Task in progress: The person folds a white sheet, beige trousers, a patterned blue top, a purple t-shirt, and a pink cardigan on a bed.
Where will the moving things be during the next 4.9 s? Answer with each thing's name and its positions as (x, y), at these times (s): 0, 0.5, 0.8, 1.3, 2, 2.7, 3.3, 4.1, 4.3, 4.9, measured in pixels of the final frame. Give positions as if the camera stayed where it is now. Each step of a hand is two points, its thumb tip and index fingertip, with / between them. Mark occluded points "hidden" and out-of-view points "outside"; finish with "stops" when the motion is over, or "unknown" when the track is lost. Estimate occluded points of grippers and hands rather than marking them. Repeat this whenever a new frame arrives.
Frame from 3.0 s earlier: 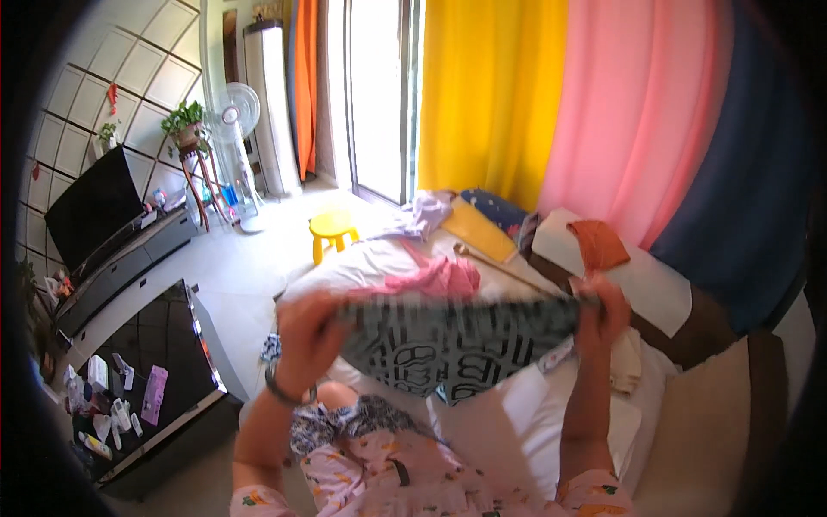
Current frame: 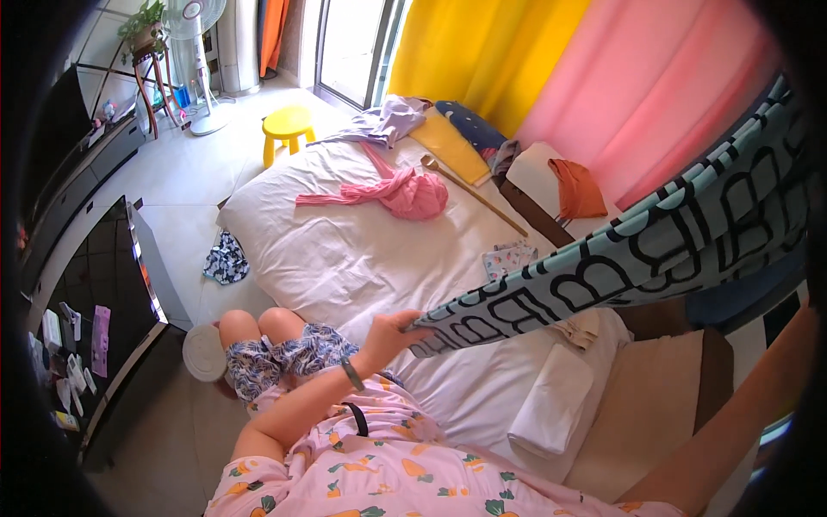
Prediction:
teal garment with black letter print: (633, 256) (487, 290) (405, 315) (408, 305) (421, 306) (363, 276) (364, 281) (329, 251) (332, 258) (381, 289)
left hand: (429, 333)/(427, 320) (245, 252)/(251, 240) (263, 219)/(253, 216) (309, 222)/(300, 208) (387, 331)/(401, 309) (313, 237)/(312, 224) (372, 244)/(379, 240) (305, 273)/(306, 272) (314, 287)/(307, 288) (359, 288)/(358, 287)

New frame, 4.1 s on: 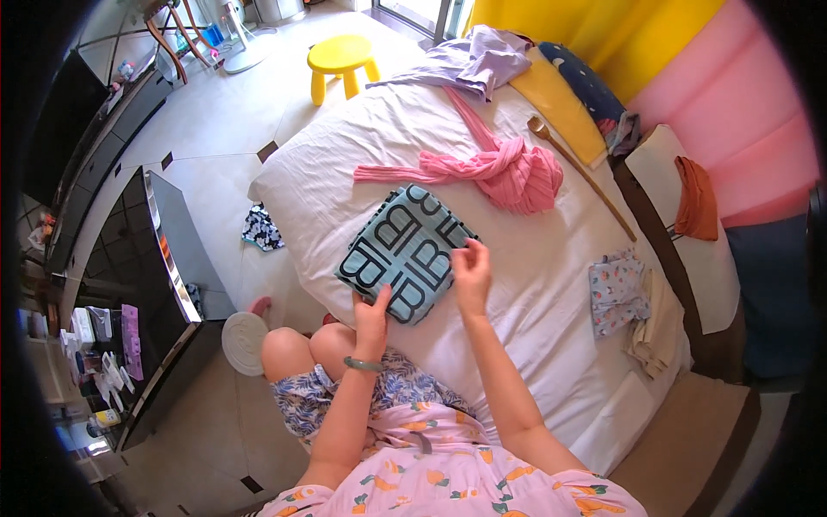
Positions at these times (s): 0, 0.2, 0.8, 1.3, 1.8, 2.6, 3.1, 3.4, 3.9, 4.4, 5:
teal garment with black letter print: (406, 252) (408, 255) (464, 299) (453, 305) (445, 309) (419, 289) (520, 233) (588, 240) (605, 240) stops
light blue patterned top: (618, 292) (618, 292) (618, 292) (605, 284) (535, 313) (477, 314) (561, 284) (595, 282) (603, 285) stops
purple t-shirt: (468, 62) (468, 62) (468, 62) (468, 62) (468, 62) (468, 62) (468, 62) (468, 62) (468, 62) (538, 160) (461, 359)
left hand: (374, 282)/(374, 273) (383, 295)/(374, 290) (442, 300)/(440, 294) (424, 316)/(422, 309) (424, 305)/(430, 312) (439, 318)/(438, 312) (530, 283)/(529, 264) (498, 274)/(501, 267) (424, 263)/(424, 285) (381, 248)/(407, 254) (412, 330)/(414, 320)
right hand: (452, 251)/(467, 239) (479, 249)/(483, 253) (509, 320)/(506, 320) (616, 297)/(608, 295) (560, 312)/(548, 292) (514, 295)/(519, 292) (573, 292)/(576, 281) (605, 310)/(609, 312) (471, 114)/(477, 108) (655, 237)/(650, 241) (515, 389)/(533, 374)

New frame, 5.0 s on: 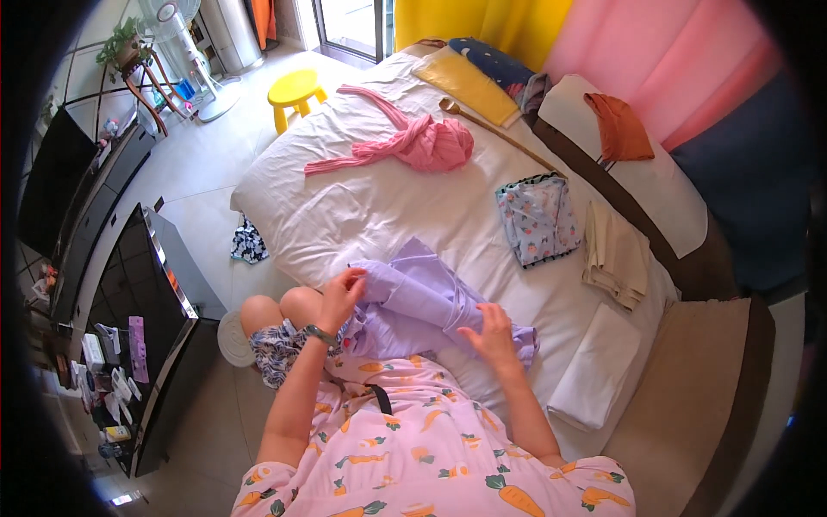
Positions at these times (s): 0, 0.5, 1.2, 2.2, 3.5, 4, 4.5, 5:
purple t-shirt: (416, 310) (417, 304) (410, 294) (395, 293) (725, 185) (426, 242) (413, 250) (414, 245)
left hand: (361, 281)/(364, 275) (380, 266)/(383, 258) (448, 241)/(452, 223) (387, 223)/(386, 218) (682, 304)/(643, 292) (346, 230)/(340, 238) (306, 261)/(309, 242) (310, 245)/(318, 246)
right hand: (468, 326)/(482, 308) (448, 284)/(457, 276) (503, 288)/(515, 262) (435, 311)/(474, 284) (746, 135)/(747, 118) (441, 119)/(438, 115) (466, 337)/(465, 315) (491, 336)/(488, 325)

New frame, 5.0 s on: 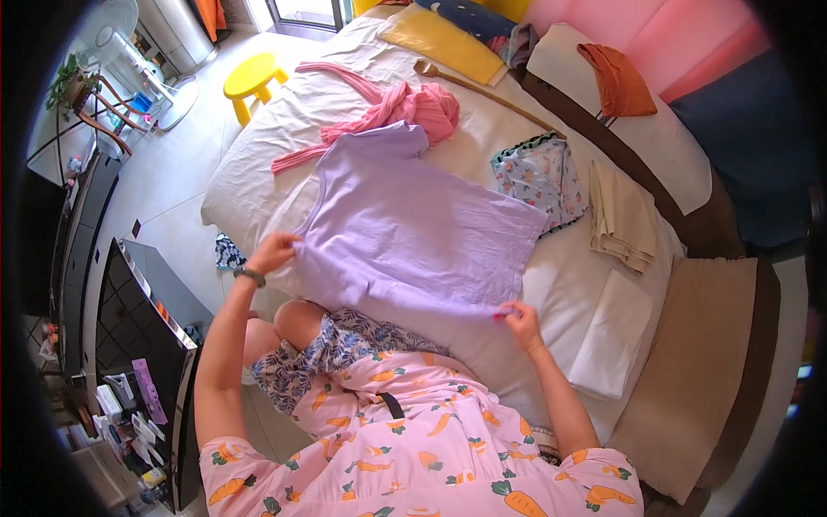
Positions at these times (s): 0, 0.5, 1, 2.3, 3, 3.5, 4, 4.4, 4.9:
purple t-shirt: (411, 233) (422, 237) (424, 251) (422, 271) (424, 281) (425, 273) (425, 274) (419, 274) (384, 267)
left hand: (298, 250)/(306, 249) (311, 235)/(304, 242) (312, 279)/(305, 273) (330, 267)/(345, 262) (446, 279)/(444, 240) (483, 284)/(480, 255) (446, 254)/(465, 245) (444, 256)/(462, 245) (418, 295)/(409, 271)
right hand: (504, 318)/(499, 307) (527, 295)/(527, 304) (521, 304)/(531, 305) (506, 281)/(505, 277) (540, 285)/(543, 289) (521, 278)/(516, 275) (532, 278)/(525, 272) (504, 278)/(508, 267) (434, 267)/(440, 239)

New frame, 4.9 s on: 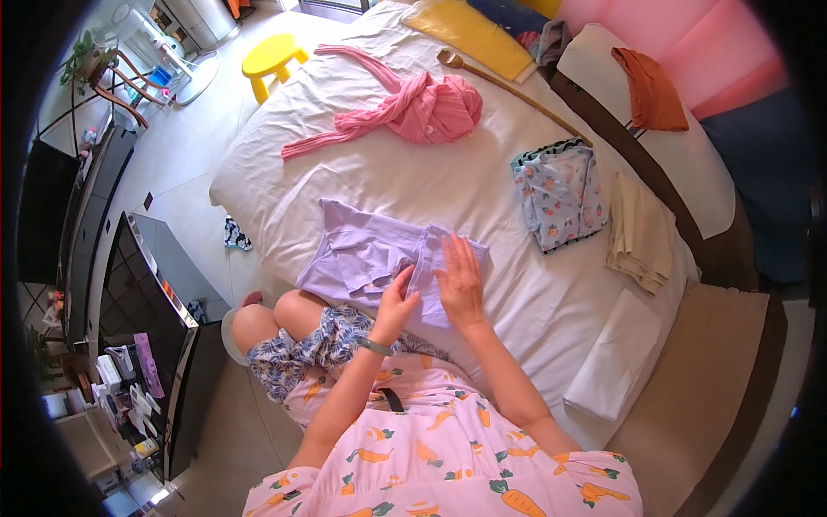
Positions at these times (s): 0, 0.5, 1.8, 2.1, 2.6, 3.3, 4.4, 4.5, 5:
purple t-shirt: (390, 265) (396, 267) (338, 248) (337, 250) (335, 257) (577, 206) stops
pink cardigan: (433, 109) (433, 109) (433, 109) (433, 109) (433, 109) (433, 109) (433, 109) (433, 109) (390, 210)
left hand: (423, 296)/(417, 270) (388, 254)/(399, 234) (308, 265)/(294, 245) (372, 293)/(332, 271) (375, 300)/(368, 287) (393, 249)/(421, 260) (370, 271)/(378, 258) (368, 280)/(376, 267) (385, 268)/(351, 228)
right hand: (442, 269)/(451, 241) (491, 276)/(499, 271) (394, 240)/(397, 214) (397, 218)/(399, 212) (364, 222)/(374, 208) (452, 320)/(457, 303) (567, 219)/(577, 216) (508, 195)/(515, 185) (421, 224)/(429, 231)

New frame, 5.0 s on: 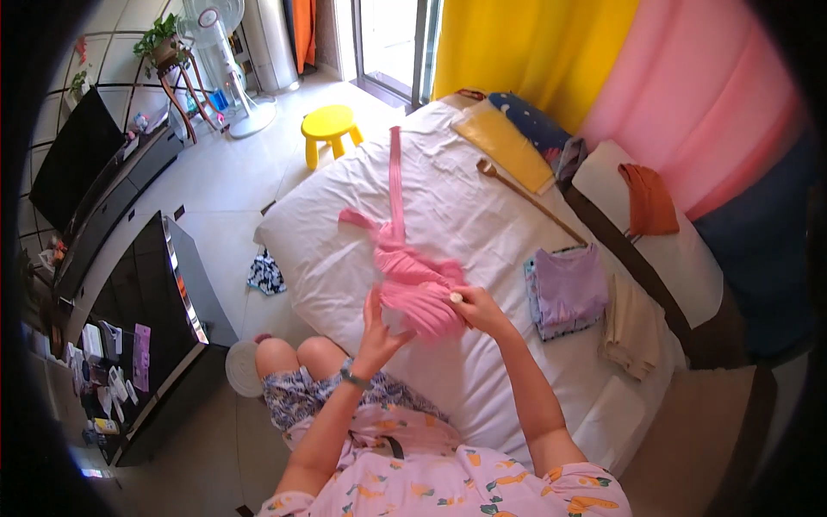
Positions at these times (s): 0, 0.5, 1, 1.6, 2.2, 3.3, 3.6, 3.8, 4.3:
pink cardigan: (420, 284) (447, 366) (445, 367) (443, 367) (431, 356) (538, 375) (427, 323) (430, 327) (434, 327)
left hand: (407, 332)/(385, 293) (373, 332)/(374, 328) (420, 408)/(435, 397) (340, 315)/(345, 305) (333, 304)/(337, 294) (485, 311)/(474, 308) (339, 295)/(333, 290) (345, 299)/(347, 291) (363, 295)/(361, 295)
right hand: (444, 300)/(448, 307) (553, 386)/(552, 383) (497, 387)/(495, 374) (559, 392)/(560, 388) (498, 290)/(497, 290) (588, 247)/(573, 250) (459, 246)/(458, 234) (482, 334)/(483, 329) (493, 371)/(494, 373)

